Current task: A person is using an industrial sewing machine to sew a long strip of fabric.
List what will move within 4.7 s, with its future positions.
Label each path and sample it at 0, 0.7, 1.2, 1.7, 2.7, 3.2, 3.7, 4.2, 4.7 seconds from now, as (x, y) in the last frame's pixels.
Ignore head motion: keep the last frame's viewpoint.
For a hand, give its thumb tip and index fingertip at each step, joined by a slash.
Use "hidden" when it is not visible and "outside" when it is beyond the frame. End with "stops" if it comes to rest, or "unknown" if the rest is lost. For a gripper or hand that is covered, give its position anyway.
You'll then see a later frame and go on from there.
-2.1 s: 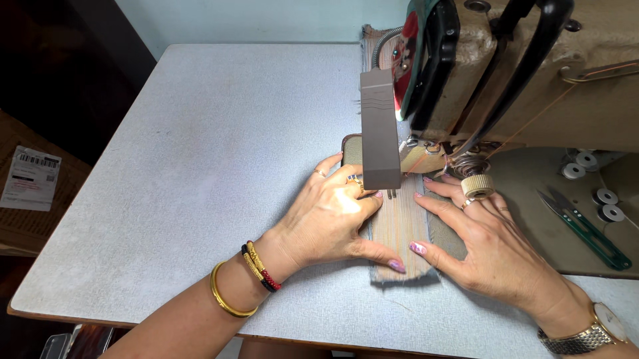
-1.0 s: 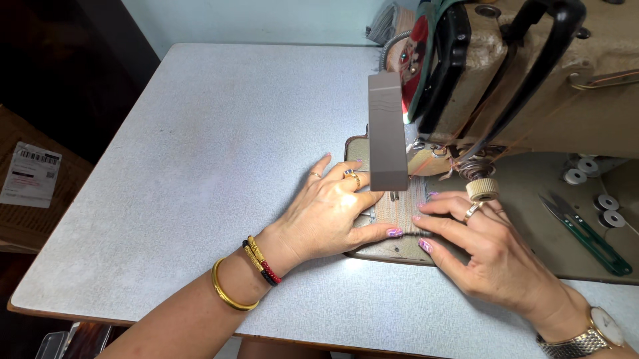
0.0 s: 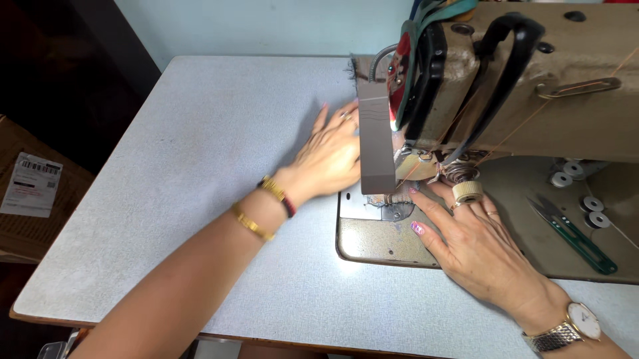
long denim strip with orange stitching: (391, 145) (268, 149) (335, 280) (405, 301) (410, 284) (412, 277) (407, 265) (403, 261) (403, 259)
left hand: (385, 156)/(391, 130) (334, 178)/(304, 167) (335, 305)/(300, 295) (387, 345)/(388, 323) (405, 339)/(398, 304) (412, 322)/(399, 275) (413, 312)/(397, 254) (403, 287)/(387, 237) (396, 270)/(386, 230)
right hand: (420, 229)/(409, 191) (428, 229)/(419, 206) (420, 236)/(403, 211) (428, 232)/(413, 208) (419, 241)/(417, 203) stops

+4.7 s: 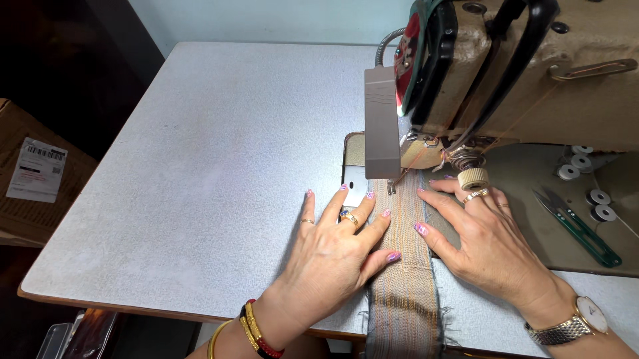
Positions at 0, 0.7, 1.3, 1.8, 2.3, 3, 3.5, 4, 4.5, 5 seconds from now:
long denim strip with orange stitching: (404, 247) (408, 241) (405, 224) (402, 214) (402, 211) (401, 209) (401, 208) (404, 209) (400, 205) (401, 202)
left hand: (397, 258)/(388, 218) (407, 265)/(399, 216) (398, 245)/(395, 206) (395, 237)/(383, 206) (398, 260)/(383, 187) (397, 261)/(387, 178) (387, 266)/(379, 186) (391, 267)/(385, 224) (389, 266)/(383, 211) (390, 245)/(378, 225)

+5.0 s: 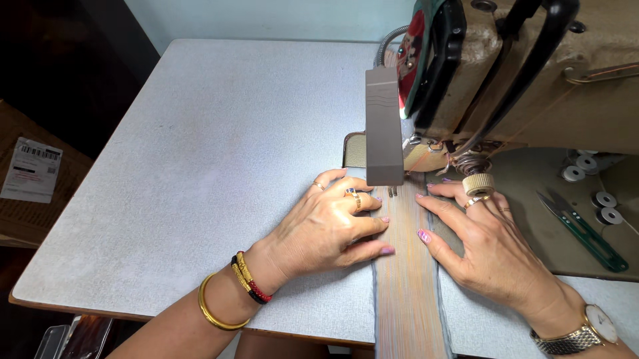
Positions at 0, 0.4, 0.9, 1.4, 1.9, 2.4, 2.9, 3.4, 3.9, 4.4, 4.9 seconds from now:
long denim strip with orange stitching: (403, 205) (402, 203) (406, 197) (407, 192) (405, 190) (407, 188) (407, 189) (406, 189) (402, 137) (344, 117) (307, 203)
left hand: (392, 251)/(379, 229) (394, 265)/(375, 224) (393, 276)/(380, 214) (402, 258)/(399, 224) (396, 246)/(385, 211) (395, 245)/(380, 205) (392, 232)/(376, 223) (387, 219)/(370, 214) (405, 127)/(402, 121) (353, 152)/(331, 136) (320, 242)/(333, 267)
right hand: (428, 239)/(420, 200) (427, 239)/(419, 201) (433, 232)/(421, 199) (439, 224)/(427, 192) (424, 243)/(420, 202) (429, 227)/(425, 194) (421, 238)/(416, 219) (418, 244)/(408, 213) (425, 234)/(410, 207) (432, 228)/(422, 215) (438, 226)/(424, 216)

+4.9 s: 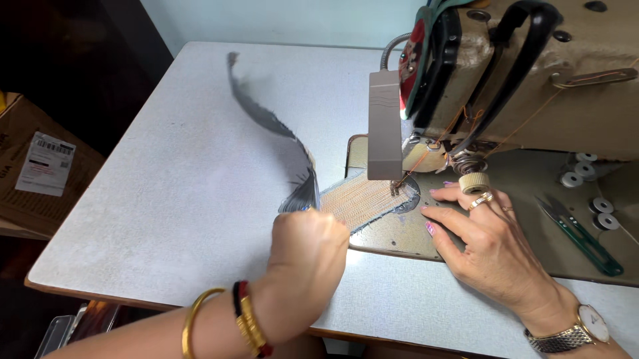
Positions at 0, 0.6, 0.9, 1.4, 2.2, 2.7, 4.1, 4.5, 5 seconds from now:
long denim strip with orange stitching: (312, 199) (308, 209) (299, 144) (295, 132) (268, 198) (363, 246) (363, 223) (369, 258) (381, 287)
left hand: (323, 238)/(334, 262) (373, 229)/(371, 229) (346, 193)/(371, 193) (322, 173)/(367, 182) (320, 228)/(323, 238) (413, 345)/(388, 276) (395, 275)/(400, 242) (375, 290)/(377, 303) outside
right hand: (437, 225)/(424, 214) (414, 249)/(400, 218) (422, 241)/(412, 221) (424, 240)/(413, 222) (432, 227)/(422, 220) (436, 227)/(423, 217) (436, 225)/(425, 217) (438, 225)/(426, 216) (437, 253)/(406, 249)

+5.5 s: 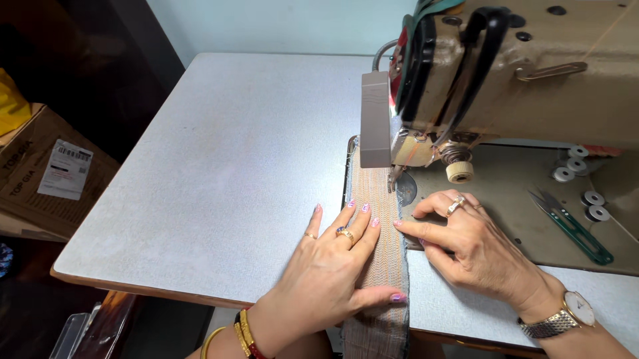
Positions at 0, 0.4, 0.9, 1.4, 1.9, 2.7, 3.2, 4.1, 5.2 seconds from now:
long denim strip with orange stitching: (384, 264) (382, 261) (379, 250) (377, 262) (374, 252) (371, 237) (370, 228) (382, 206) (379, 200)
left hand: (402, 299)/(377, 223) (402, 289)/(376, 213) (398, 271)/(373, 197) (396, 252)/(372, 183) (394, 234)/(376, 173) (391, 206)/(382, 142) (387, 210)/(383, 135) (400, 258)/(372, 190) (398, 230)/(373, 176)
right hand: (428, 236)/(397, 228) (428, 233)/(398, 222) (431, 230)/(401, 219) (431, 225)/(403, 215) (431, 224)/(403, 214) (430, 224)/(404, 214) (430, 223)/(404, 213) (427, 223)/(406, 210) (428, 227)/(401, 215)

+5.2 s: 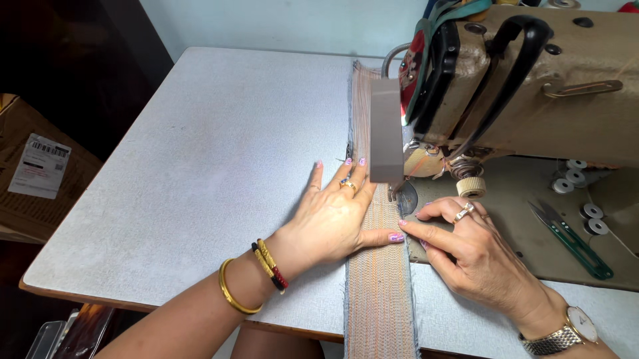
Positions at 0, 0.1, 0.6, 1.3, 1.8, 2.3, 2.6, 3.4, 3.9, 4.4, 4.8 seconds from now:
long denim strip with orange stitching: (379, 209) (379, 207) (380, 200) (376, 195) (367, 196) (388, 217) (407, 227) stops
left hand: (399, 240)/(372, 182) (399, 233)/(369, 178) (401, 218)/(369, 159) (385, 220)/(371, 151) (384, 268)/(331, 206) (393, 335)/(360, 266) (401, 333)/(402, 271) (414, 298)/(403, 245) (409, 277)/(399, 227) (411, 265)/(400, 213) (406, 269)/(392, 218)
right hand: (430, 238)/(403, 226) (430, 239)/(402, 226) (429, 238)/(408, 224) (400, 282)/(401, 223) (478, 238)/(480, 201) (435, 196)/(451, 187) (432, 182)/(427, 174) (424, 197)/(424, 181) (425, 194)/(425, 185) (424, 195)/(425, 182) (424, 195)/(425, 180)

